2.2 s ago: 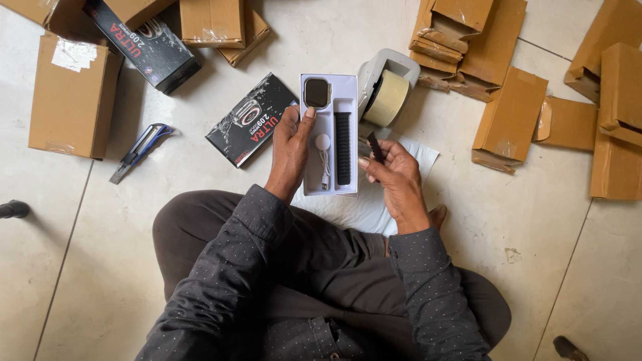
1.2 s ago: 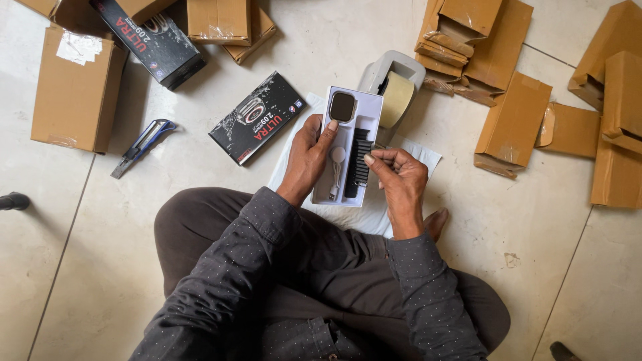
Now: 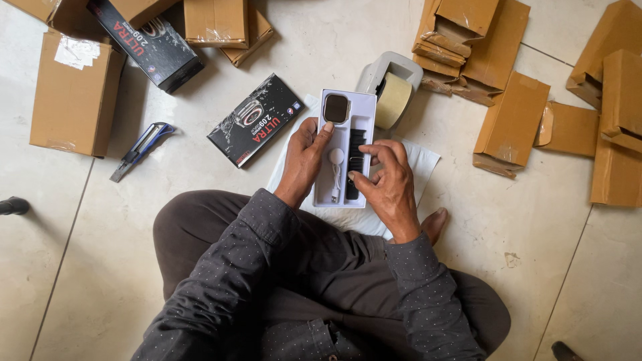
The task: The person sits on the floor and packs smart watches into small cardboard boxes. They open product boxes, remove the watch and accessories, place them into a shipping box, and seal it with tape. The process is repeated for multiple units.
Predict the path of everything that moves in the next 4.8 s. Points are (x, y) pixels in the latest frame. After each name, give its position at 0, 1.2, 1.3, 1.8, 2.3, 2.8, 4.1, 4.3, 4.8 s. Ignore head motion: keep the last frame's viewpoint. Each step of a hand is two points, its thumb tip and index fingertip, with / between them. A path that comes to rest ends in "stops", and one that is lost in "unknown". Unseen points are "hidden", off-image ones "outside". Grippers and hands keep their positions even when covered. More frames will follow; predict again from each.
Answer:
white smartwatch box tray: (345, 148) (318, 127) (316, 128) (316, 127) (339, 144) (342, 148) (355, 154) (351, 155) (350, 158)
black ribbed watch strap: (356, 164) (337, 138) (335, 138) (334, 136) (343, 148) (353, 162) hidden hidden (360, 169)
white paper manual: hidden hidden hidden (375, 165) (351, 151) (374, 161) (352, 176) (349, 176) (340, 167)
left hand: (328, 124)/(335, 130) (295, 110)/(303, 113) (291, 107)/(303, 111) (292, 107)/(302, 113) (320, 119)/(328, 125) (327, 125)/(332, 130) (351, 142)/(342, 137) (355, 147)/(344, 150) (344, 139)/(332, 144)
right hand: (354, 176)/(362, 150) (355, 191)/(365, 171) (342, 195)/(359, 161) (373, 173)/(381, 168) (362, 169)/(345, 160) (377, 165)/(379, 153) (370, 158)/(374, 153) (367, 159)/(370, 154) (372, 156)/(370, 149)

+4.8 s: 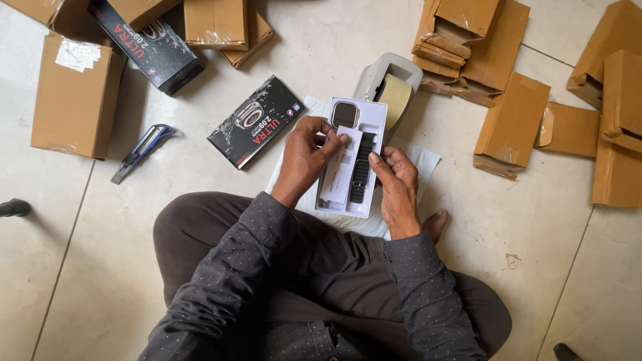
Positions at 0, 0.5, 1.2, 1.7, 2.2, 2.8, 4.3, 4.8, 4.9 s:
white smartwatch box tray: (351, 157) (353, 156) (350, 155) (349, 156) (360, 143) (385, 135) (428, 286) (381, 268) (373, 268)
black ULTRA box lid: (256, 121) (256, 121) (256, 121) (256, 121) (256, 121) (263, 115) outside (429, 345) (417, 340)
black ribbed watch strap: (361, 168) (352, 178) (343, 175) (339, 177) (357, 164) (378, 158) hidden hidden hidden
white paper manual: (341, 166) (340, 167) (340, 162) (337, 162) (350, 148) (371, 140) hidden hidden hidden
left hand: (345, 139)/(333, 143) (348, 140)/(338, 140) (345, 139)/(337, 133) (341, 136)/(334, 132) (310, 109)/(301, 103) (282, 128)/(253, 75) (411, 336)/(463, 260) (390, 277)/(393, 222) (381, 269)/(388, 220)
right hand: (373, 155)/(371, 148) (365, 161)/(365, 153) (358, 161)/(360, 157) (351, 163)/(352, 155) (371, 153)/(370, 148) (398, 152)/(395, 146) (450, 299)/(420, 263) (403, 259)/(387, 237) (401, 257)/(385, 233)

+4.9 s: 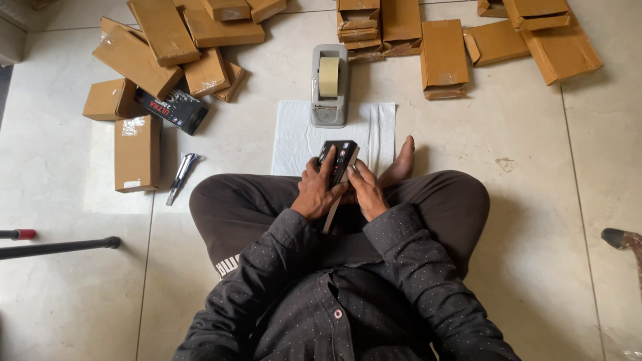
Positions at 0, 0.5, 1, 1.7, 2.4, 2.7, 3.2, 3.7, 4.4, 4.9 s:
black ULTRA box lid: (331, 174) (348, 176) (315, 161) (301, 153) (302, 158) (297, 159) (307, 174) stops
left hand: (346, 186)/(332, 145) (358, 201)/(328, 159) (295, 151)/(299, 159) (280, 147)/(299, 147) (284, 146)/(298, 148) (277, 150)/(288, 149) (292, 162)/(295, 164) (298, 160)/(298, 166) (302, 163)/(292, 152) (304, 161)/(300, 165)
right hand: (351, 166)/(340, 160) (355, 164)/(352, 164) (332, 168)/(342, 177) (324, 162)/(330, 177) (324, 163)/(330, 179) (320, 163)/(329, 176) (322, 182)/(339, 187) stops

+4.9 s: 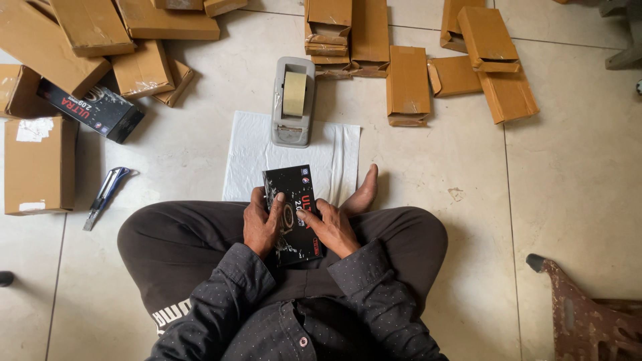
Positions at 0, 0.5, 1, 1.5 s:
left hand: (281, 195)/(274, 195) (286, 195)/(278, 194) (290, 196)/(281, 194) (290, 190)/(283, 184)
right hand: (300, 212)/(314, 216) (306, 210)/(318, 214) (436, 106)/(435, 102) (443, 83)/(455, 77)

